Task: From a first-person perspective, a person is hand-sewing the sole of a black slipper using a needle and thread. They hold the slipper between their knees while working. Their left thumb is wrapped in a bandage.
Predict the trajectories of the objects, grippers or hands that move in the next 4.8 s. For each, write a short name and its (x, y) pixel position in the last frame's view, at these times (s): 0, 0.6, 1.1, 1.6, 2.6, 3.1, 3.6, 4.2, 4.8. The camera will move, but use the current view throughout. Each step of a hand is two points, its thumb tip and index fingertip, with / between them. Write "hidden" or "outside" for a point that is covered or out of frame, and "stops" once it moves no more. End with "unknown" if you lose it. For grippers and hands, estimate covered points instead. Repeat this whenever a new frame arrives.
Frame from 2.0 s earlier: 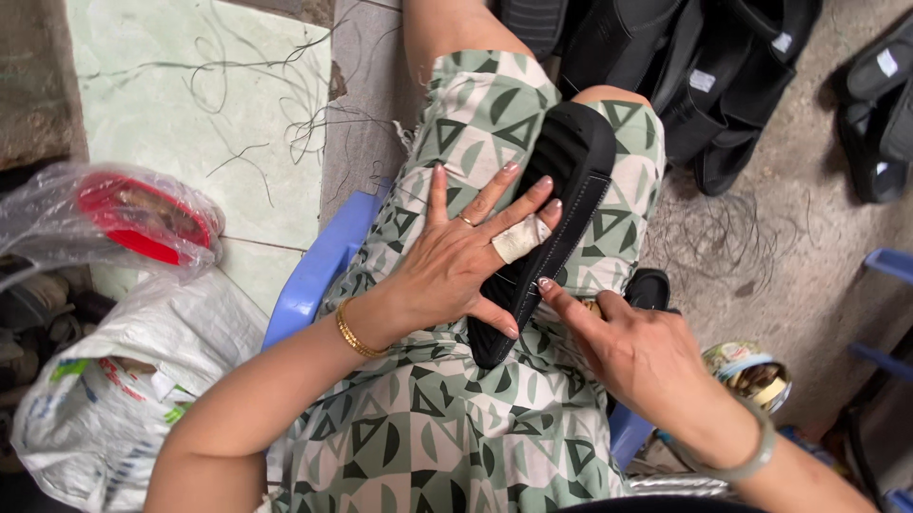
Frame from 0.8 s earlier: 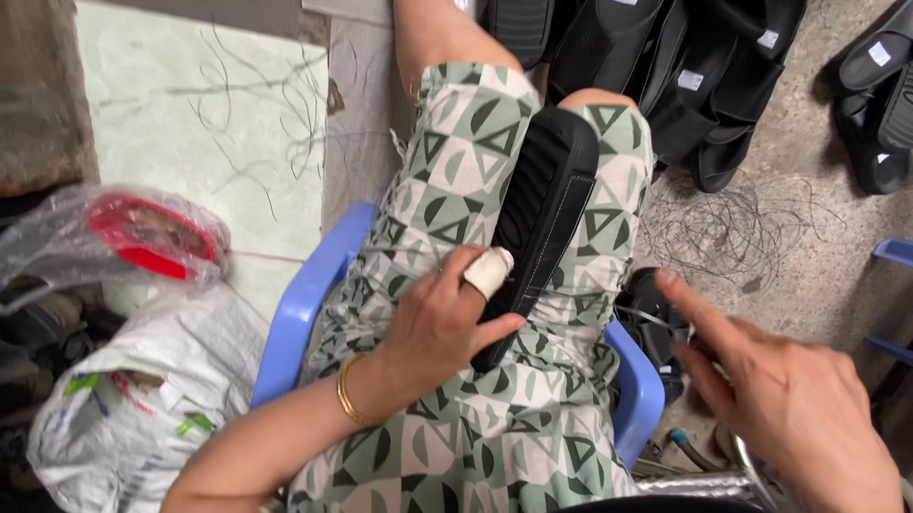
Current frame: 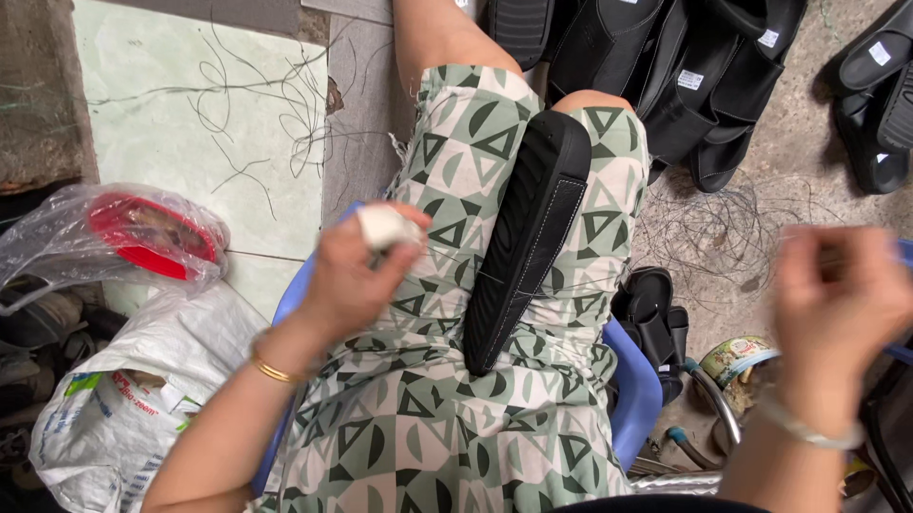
wooden-handled sewing awl: (829, 261) (622, 341) (584, 307) (579, 310) (574, 300) (552, 295) (556, 300) (634, 384) (632, 292)
thin sewing thread: (482, 275) (480, 226) (488, 275) (488, 275) hidden hidden (505, 278) (561, 327) (488, 292)
left hand: (422, 250)/(424, 237) (430, 60)/(416, 75) (461, 261)/(455, 158) (503, 346)/(533, 206) (519, 341)/(546, 212) (518, 337)/(543, 207) (491, 313)/(507, 297) (518, 335)/(473, 311) (460, 280)/(444, 281)
right hand: (767, 237)/(774, 245) (617, 318)/(631, 348) (593, 334)/(564, 285) (586, 331)/(546, 277) (576, 315)/(551, 261) (548, 307)/(545, 256) (550, 311)/(548, 265) (643, 395)/(645, 375) (628, 292)/(633, 303)

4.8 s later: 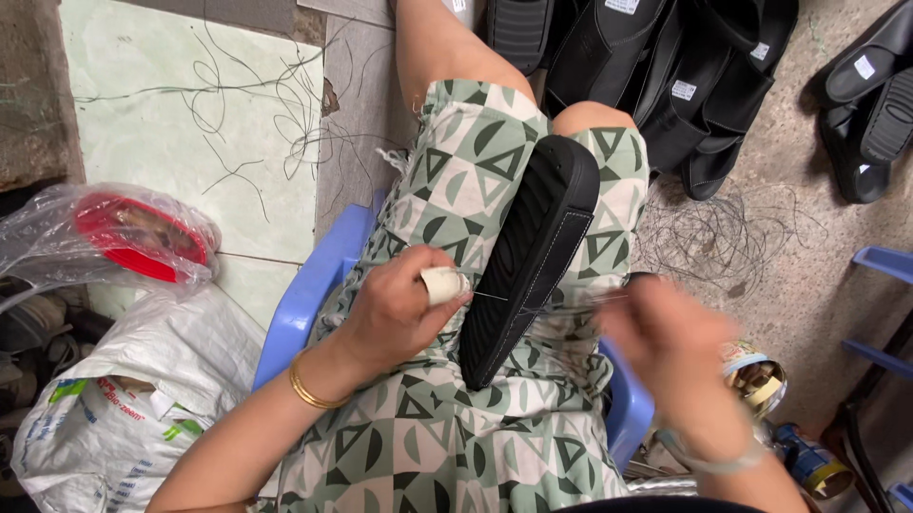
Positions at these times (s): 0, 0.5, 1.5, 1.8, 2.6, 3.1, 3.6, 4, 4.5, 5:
black slipper with white stitching: (532, 255) (532, 255) (541, 249) (541, 251) (546, 242) (546, 251) stops
wooden-handled sewing awl: (633, 298) (644, 310) (593, 313) (609, 326) (581, 305) (571, 309) (650, 317) (630, 315) (685, 308) (750, 306)
thin sewing thread: (492, 296) (486, 254) (504, 282) (504, 282) (517, 289) (511, 287) (538, 303) (505, 281) (513, 246) (508, 263)
left hand: (466, 284)/(450, 285) (423, 68)/(425, 96) (502, 350)/(542, 217) (508, 346)/(551, 221) (491, 331)/(468, 338) (510, 310)/(503, 260) (513, 352)/(454, 355) (469, 272)/(454, 271) (466, 55)/(459, 86) (353, 108)/(337, 98)
right hand: (629, 297)/(635, 308) (609, 318)/(611, 327) (584, 339)/(557, 289) (610, 344)/(560, 286) (562, 303)/(575, 297) (562, 318)/(564, 264) (615, 326)/(609, 320) (614, 302)/(618, 299) (647, 308)/(639, 321) (704, 307)/(722, 277)

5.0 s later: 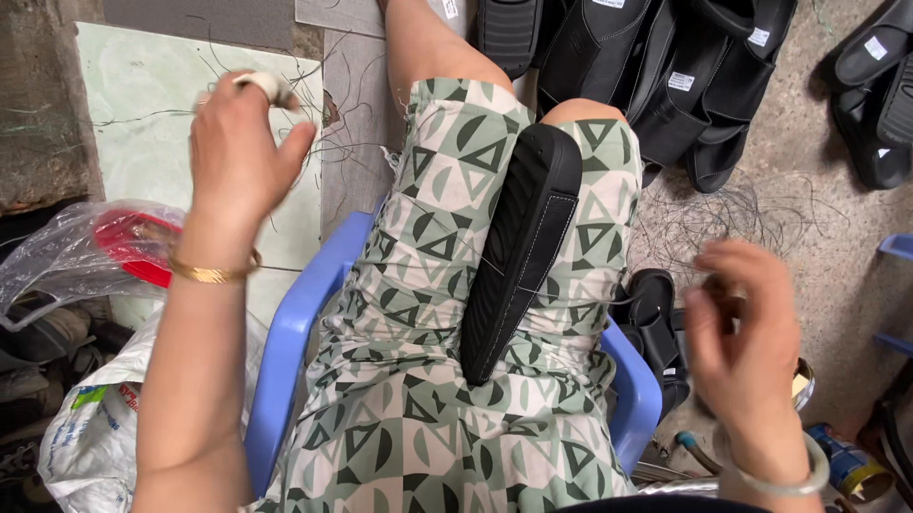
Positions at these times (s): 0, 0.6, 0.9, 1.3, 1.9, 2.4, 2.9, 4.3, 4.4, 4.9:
wooden-handled sewing awl: (725, 299) (572, 304) (579, 307) (541, 297) (543, 303) (666, 343) (584, 311) (582, 296) (586, 299) (536, 282)
thin sewing thread: (491, 265) (490, 271) (490, 271) (493, 271) (496, 271) (566, 296) (491, 286) (495, 266) stops
left hand: (332, 122)/(317, 113) (497, 343)/(526, 203) (500, 343)/(534, 210) (504, 339)/(537, 206) (479, 283)/(470, 282) (514, 320)/(485, 276) (462, 291)/(429, 300) (501, 334)/(525, 195) (504, 333)/(528, 197) (507, 325)/(538, 198)
right hand: (680, 302)/(696, 271) (578, 327)/(541, 276) (583, 323)/(542, 277) (540, 302)/(544, 278) (538, 307)/(527, 260) (621, 376)/(596, 341) (556, 307)/(563, 312) (582, 320)/(545, 270) (588, 325)/(547, 271) (539, 297)/(543, 272)

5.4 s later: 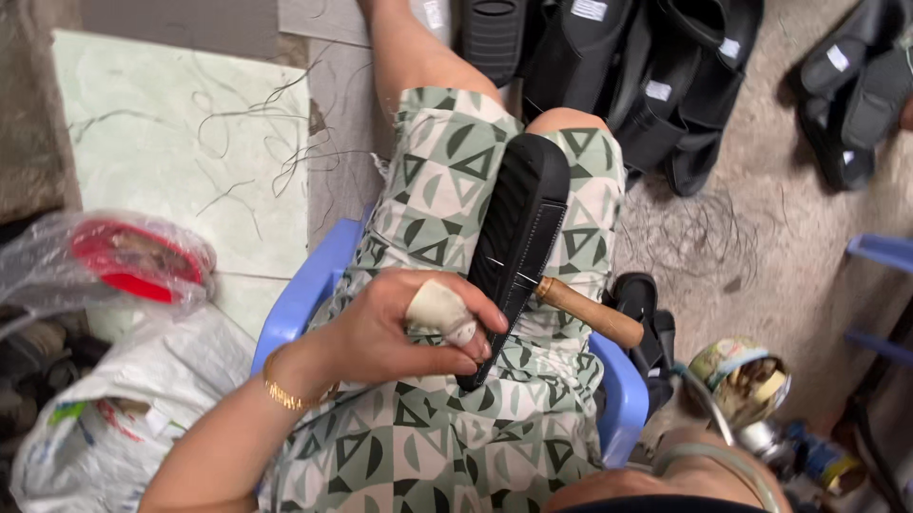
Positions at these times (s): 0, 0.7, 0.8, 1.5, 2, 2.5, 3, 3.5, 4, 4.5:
wooden-handled sewing awl: (579, 306) (548, 285) (549, 284) (718, 326) (609, 306) (594, 289) (673, 350) (676, 306) (587, 286) (547, 275)
thin sewing thread: (494, 262) (489, 252) (484, 255) (495, 270) (494, 263) (501, 256) (489, 244) (493, 261) (493, 261) (512, 268)
left hand: (478, 354)/(484, 331) (470, 254)/(471, 227) (463, 270)/(458, 245) (466, 273)/(446, 248) (420, 240)/(407, 237) (457, 211)/(461, 227) (334, 39)/(344, 65) (336, 155)/(329, 122) (504, 328)/(529, 183) (508, 323)/(544, 187)
right hand: outside (539, 294)/(540, 249) (540, 293)/(540, 247) (679, 348)/(650, 274) (567, 308)/(562, 303) (557, 303)/(556, 299) (723, 293)/(723, 333) (657, 305)/(654, 260) (575, 312)/(548, 262) (549, 295)/(549, 260)

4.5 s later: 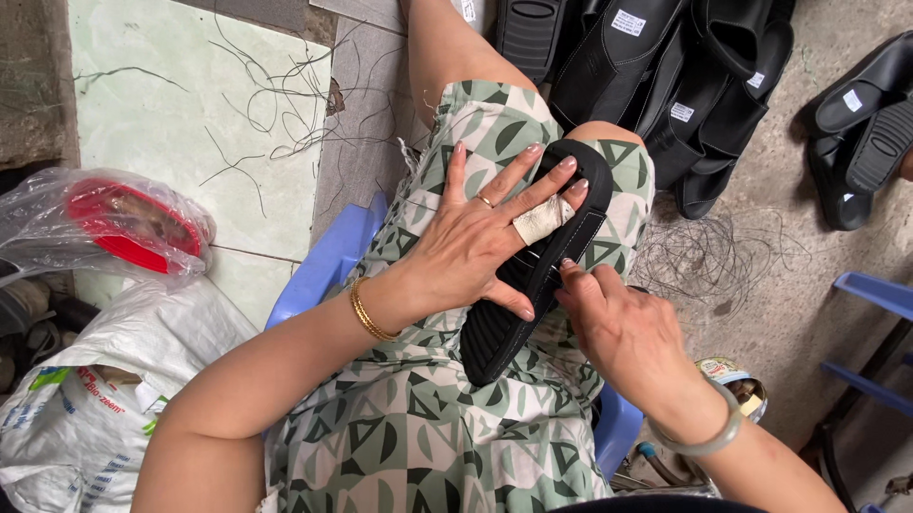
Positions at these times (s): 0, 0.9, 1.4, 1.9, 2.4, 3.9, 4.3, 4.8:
black slipper with white stitching: (539, 259) (544, 262) (554, 268) (561, 246) (550, 254) (543, 253) stops
wooden-handled sewing awl: (571, 282) (654, 324) (641, 302) (707, 354) (674, 377) (602, 315) (563, 286) (562, 291)
thin sewing thread: (539, 273) (570, 288) (559, 281) (561, 313) (548, 296) hidden hidden (512, 260)
left hand: (523, 326)/(580, 196) (516, 287)/(500, 246) (540, 313)/(508, 202) (547, 313)/(529, 247) (525, 186)/(513, 205) (511, 313)/(569, 201) (523, 312)/(578, 205) (502, 286)/(505, 264)
right hand: (567, 302)/(571, 267) (646, 343)/(627, 266) (608, 300)/(608, 298) (663, 358)/(661, 368) (741, 368)/(714, 382) (598, 331)/(560, 279) (555, 297)/(561, 279) (563, 300)/(574, 257)

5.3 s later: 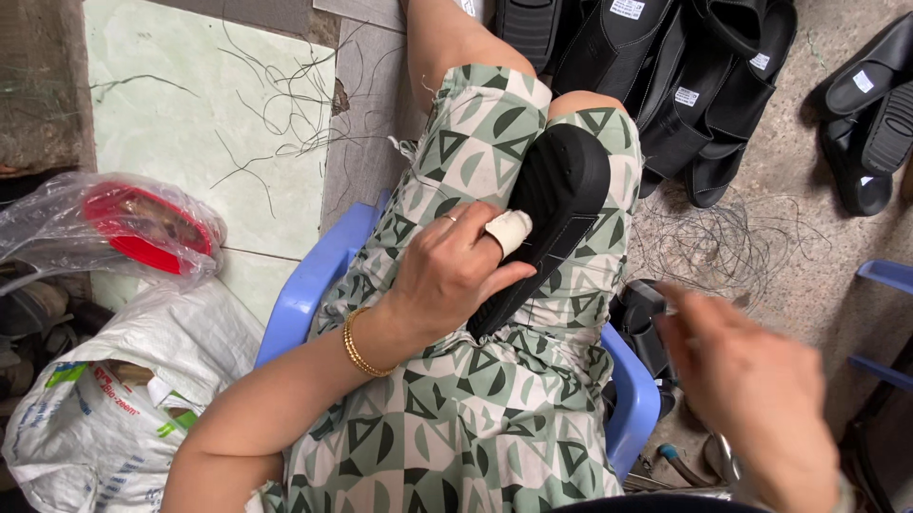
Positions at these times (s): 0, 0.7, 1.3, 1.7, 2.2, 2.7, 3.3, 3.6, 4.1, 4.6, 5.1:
wooden-handled sewing awl: (675, 309) (575, 286) (622, 316) (647, 290) (612, 273) (617, 274) (572, 246) (592, 262) (597, 270) (661, 289) (636, 299)
thin sewing thread: (585, 269) (532, 264) (556, 248) (541, 249) hidden hidden hidden (515, 246) (523, 239) (551, 261) (529, 246)
left hand: (530, 274)/(481, 260) (524, 273)/(493, 243) outside (376, 117)/(369, 73) (522, 285)/(562, 153) (525, 283)/(566, 153) (533, 280)/(571, 157) (508, 269)/(481, 259) (519, 266)/(516, 201) (514, 287)/(457, 290) (478, 227)/(482, 234)
right hand: (650, 330)/(653, 299) (535, 285)/(547, 285) (624, 280)/(625, 313) (639, 296)/(639, 258) (589, 297)/(565, 246) (602, 304)/(566, 242) (569, 265)/(570, 243) (575, 270)/(595, 213) (579, 271)/(591, 209) (609, 291)/(612, 288) (589, 301)/(603, 306)

